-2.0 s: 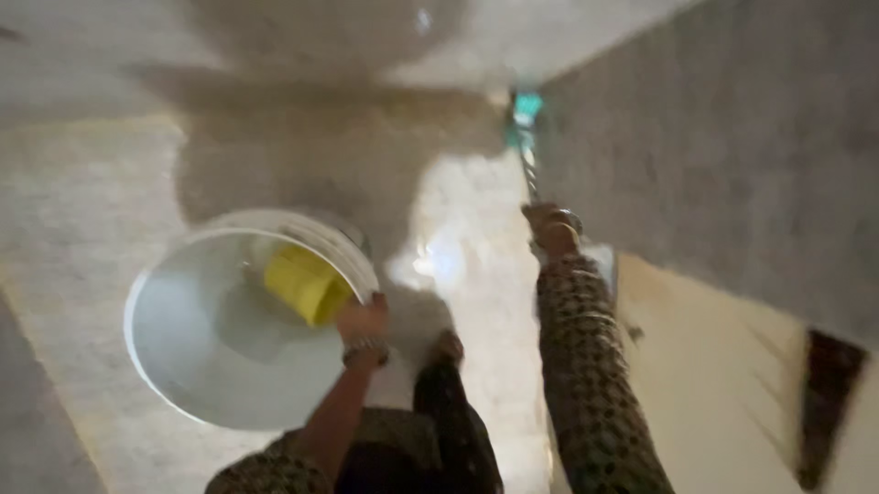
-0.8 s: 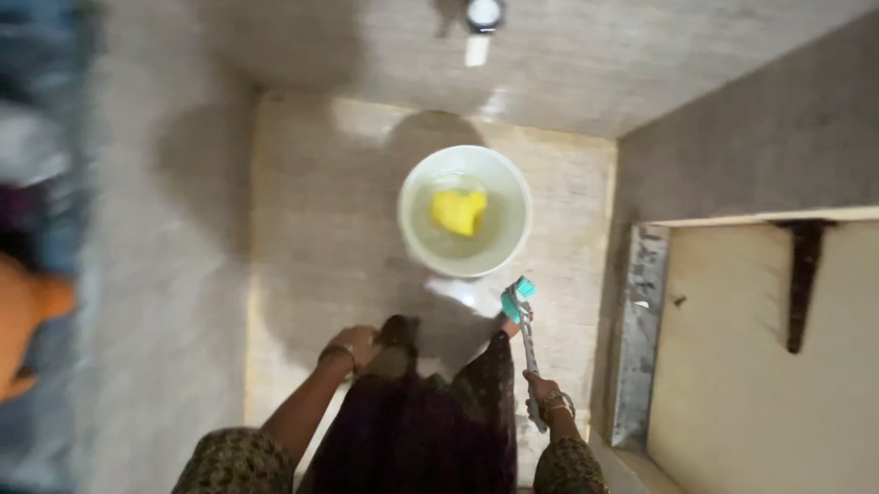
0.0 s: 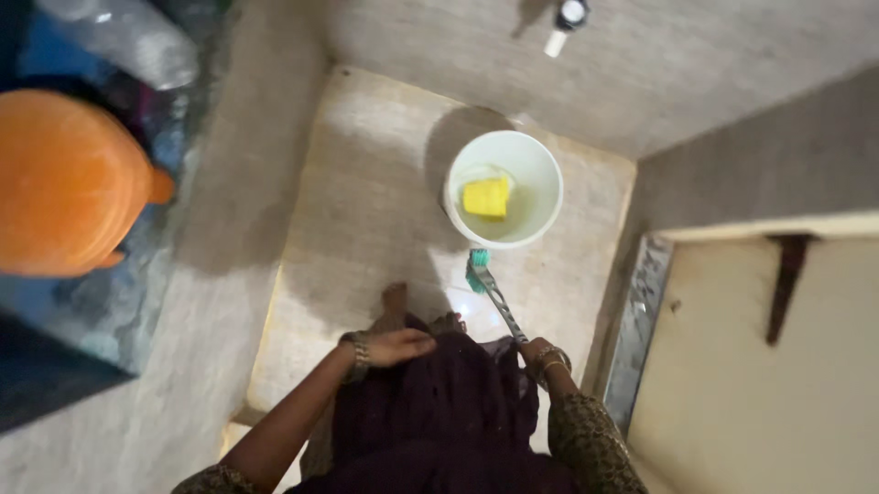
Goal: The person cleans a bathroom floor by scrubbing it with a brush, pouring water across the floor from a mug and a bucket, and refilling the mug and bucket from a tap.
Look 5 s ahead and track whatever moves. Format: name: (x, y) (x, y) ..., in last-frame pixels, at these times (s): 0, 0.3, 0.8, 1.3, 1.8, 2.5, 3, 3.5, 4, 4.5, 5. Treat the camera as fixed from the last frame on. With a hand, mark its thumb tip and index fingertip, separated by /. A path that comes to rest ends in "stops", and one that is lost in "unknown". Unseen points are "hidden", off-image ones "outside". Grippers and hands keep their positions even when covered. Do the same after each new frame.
yellow plastic mug: (486, 196) (486, 196) (486, 196) (486, 196) (486, 196) (486, 196) (469, 199) (472, 205) (520, 195) (672, 150) (581, 250)
long-handled brush with teal bristles: (497, 298) (529, 341) (457, 365) (432, 381) (538, 288) (578, 196) (542, 149) (546, 146) (535, 140) (653, 150) (544, 131)
left hand: (430, 346)/(427, 336) (439, 361)/(442, 356) (381, 275)/(400, 264) (364, 334)/(368, 344) (453, 199)/(456, 198) (550, 216)/(540, 219) (514, 163)/(508, 156) (519, 161)/(508, 163) (526, 155)/(515, 153) (634, 156)/(625, 154) (534, 145)/(531, 146)
right hand: (522, 369)/(512, 347) (523, 378)/(529, 401) (409, 392)/(392, 408) (392, 402)/(379, 425) (498, 313)/(485, 327) (531, 218)/(519, 217) (469, 206)/(477, 185) (480, 209)/(481, 207) (518, 213)/(524, 210) (673, 166)/(689, 160) (580, 259)/(582, 256)

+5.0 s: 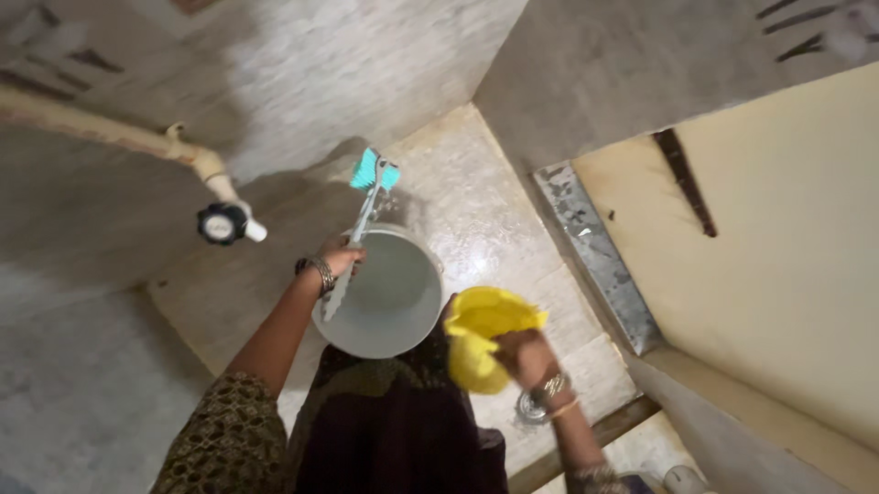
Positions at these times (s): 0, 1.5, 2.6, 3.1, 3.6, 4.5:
yellow plastic mug: (488, 336) (389, 285) (389, 282) (287, 322) (145, 371) (71, 466)
long-handled brush with teal bristles: (360, 225) (317, 373) (309, 371) (275, 419) (231, 480) (131, 448)
left hand: (364, 250)/(363, 246) (334, 394)/(325, 391) (332, 388)/(325, 384) (295, 438)/(290, 428) outside/(255, 484) (154, 464)/(165, 454)
right hand: (493, 355)/(493, 345) (400, 293)/(400, 295) (404, 294)/(405, 293) (273, 328)/(280, 304) (191, 401)/(189, 383) (137, 484)/(129, 460)

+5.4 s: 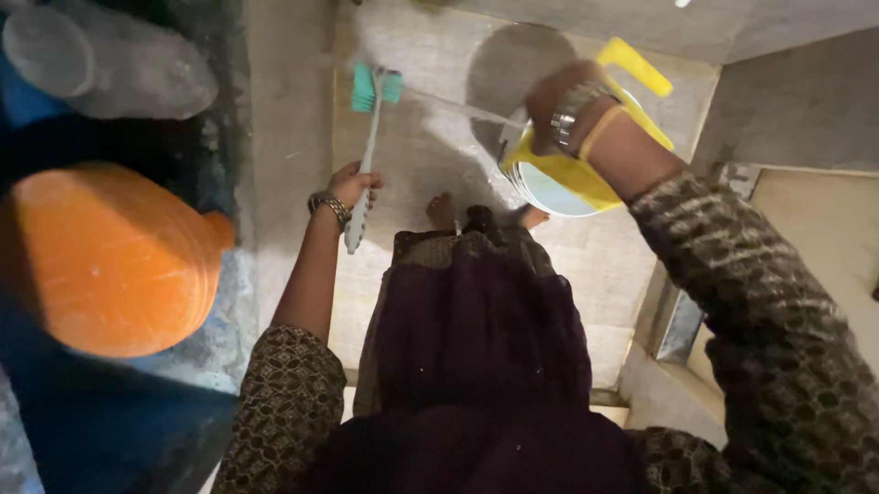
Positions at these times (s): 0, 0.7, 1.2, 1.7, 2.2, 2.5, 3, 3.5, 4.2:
yellow plastic mug: (597, 144) (598, 364) (607, 328) (580, 310) (596, 257) (616, 182) (562, 157) (521, 149) (515, 150)
long-handled brush with teal bristles: (371, 141) (423, 136) (483, 106) (501, 73) (533, 46) (527, 54) (553, 61) (552, 71) (537, 66)
left hand: (374, 178)/(376, 174) (425, 158)/(419, 160) (475, 129)/(465, 128) (495, 95)/(486, 101) (519, 63)/(512, 62) (514, 75)/(512, 69) (532, 87)/(527, 55) (535, 91)/(533, 75) (522, 90)/(504, 84)
right hand: (544, 146)/(559, 126) (605, 354)/(621, 356) (604, 338)/(607, 347) (577, 312)/(579, 322) (583, 267)/(585, 275) (592, 199)/(595, 203) (549, 157)/(550, 158) (525, 154)/(523, 158) (521, 162)/(519, 164)

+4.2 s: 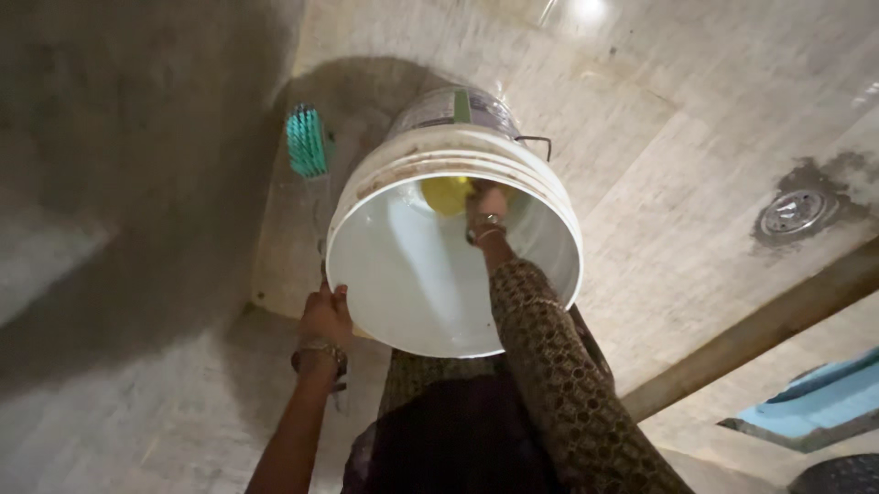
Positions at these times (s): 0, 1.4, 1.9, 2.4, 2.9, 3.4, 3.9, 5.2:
yellow plastic mug: (449, 193) outside outside outside outside outside outside (731, 437)
long-handled brush with teal bristles: (317, 226) (432, 395) (602, 424) (577, 455) (582, 474) (623, 455) (592, 432) (612, 359)
left hand: (341, 287)/(332, 293) (439, 414)/(426, 413) (588, 449)/(588, 418) outside/(572, 456) outside/(546, 490) outside/(540, 486) (538, 486)/(553, 441) (586, 406)/(585, 360)
right hand: (470, 192)/(472, 190) outside outside outside outside outside outside (705, 489)/(713, 474)

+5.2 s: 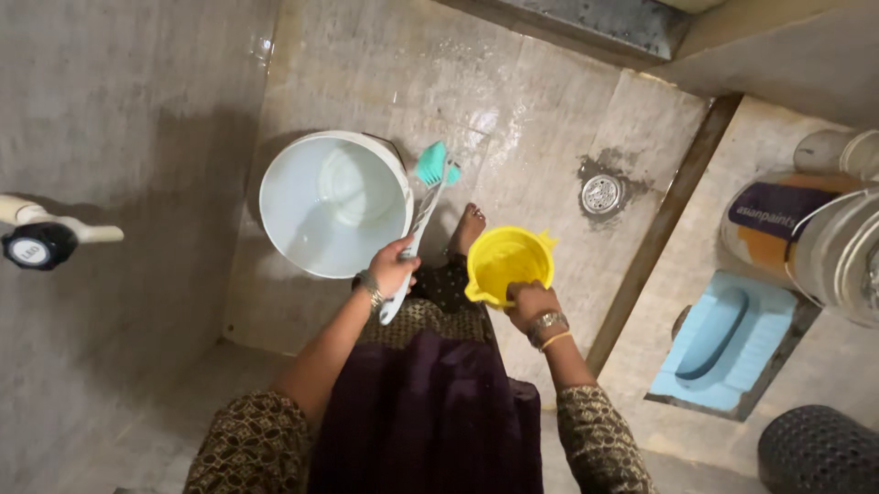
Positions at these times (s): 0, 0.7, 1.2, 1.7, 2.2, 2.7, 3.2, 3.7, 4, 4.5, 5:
white plastic paint bucket: (336, 204) (336, 204) (336, 204) (336, 204) (336, 204) (336, 204) (336, 204) (369, 196) (360, 202) (380, 175) (406, 183)
yellow plastic mug: (510, 268) (541, 235) (533, 252) (503, 236) (508, 258) (445, 293) (363, 354) (341, 359) (355, 358) (346, 332) (376, 312)
long-handled brush with teal bristles: (419, 222) (418, 122) (419, 182) (440, 143) (454, 195) (425, 247) (323, 317) (297, 347) (326, 333) (316, 308) (360, 276)
left hand: (414, 257)/(406, 227) (424, 180)/(407, 150) (432, 206)/(429, 210) (445, 177)/(435, 170) (464, 244)/(466, 233) (430, 304)/(423, 306) (345, 384)/(352, 382) (337, 381)/(350, 386) (351, 380)/(361, 381) (347, 355)/(355, 365) (373, 335)/(379, 347)
right hand: (507, 308)/(511, 298) (539, 275)/(544, 264) (535, 264)/(540, 253) (488, 205)/(501, 198) (511, 289)/(523, 277) (463, 326)/(457, 308) (409, 291)/(382, 257) (410, 265)/(412, 255) (395, 270)/(400, 268) (435, 143)/(443, 129) (473, 195)/(484, 193)

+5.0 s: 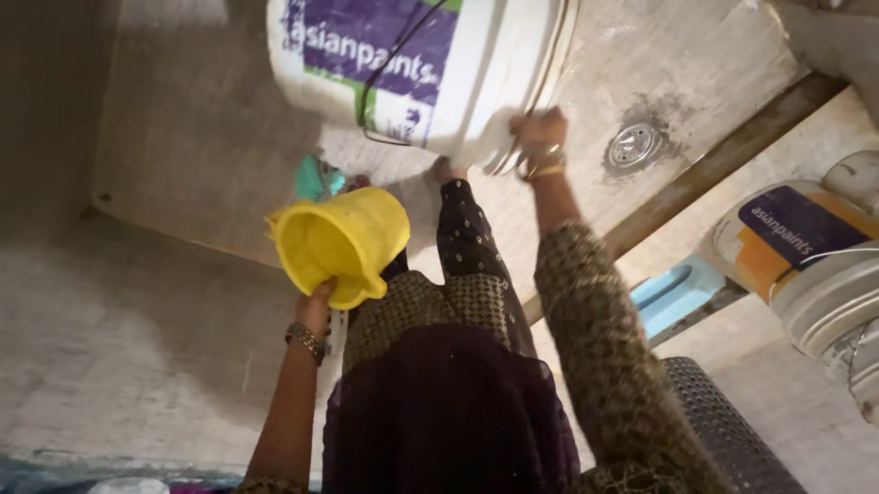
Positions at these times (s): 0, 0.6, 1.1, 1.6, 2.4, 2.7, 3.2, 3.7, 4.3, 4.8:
white plastic paint bucket: (423, 71) (374, 96) (378, 103) (293, 156) (575, 327) (577, 398) (554, 417) (551, 394) (568, 287) (485, 202)
yellow plastic mug: (338, 244) (319, 264) (299, 278) (269, 310) (308, 278) (362, 303) (360, 334) (349, 345) (391, 300) (326, 200)
long-handled brush with teal bristles: (320, 188) (284, 220) (255, 236) (223, 273) (289, 216) (367, 247) (362, 279) (340, 294) (375, 242) (252, 118)
left hand: (333, 277)/(336, 287) (317, 297)/(322, 301) (300, 312)/(312, 317) (274, 338)/(286, 340) (290, 307)/(279, 309) (342, 330)/(335, 313) (337, 364)/(328, 355) (332, 376)/(323, 380) (364, 330)/(355, 338) (298, 238)/(292, 237)
right hand: (513, 120)/(526, 120) (399, 146)/(406, 142) (386, 168)/(392, 176) (310, 250)/(338, 242) (521, 380)/(515, 378) (545, 422)/(538, 414) (570, 430)/(568, 419) (560, 416)/(558, 409) (533, 342)/(528, 337) (430, 269)/(428, 269)

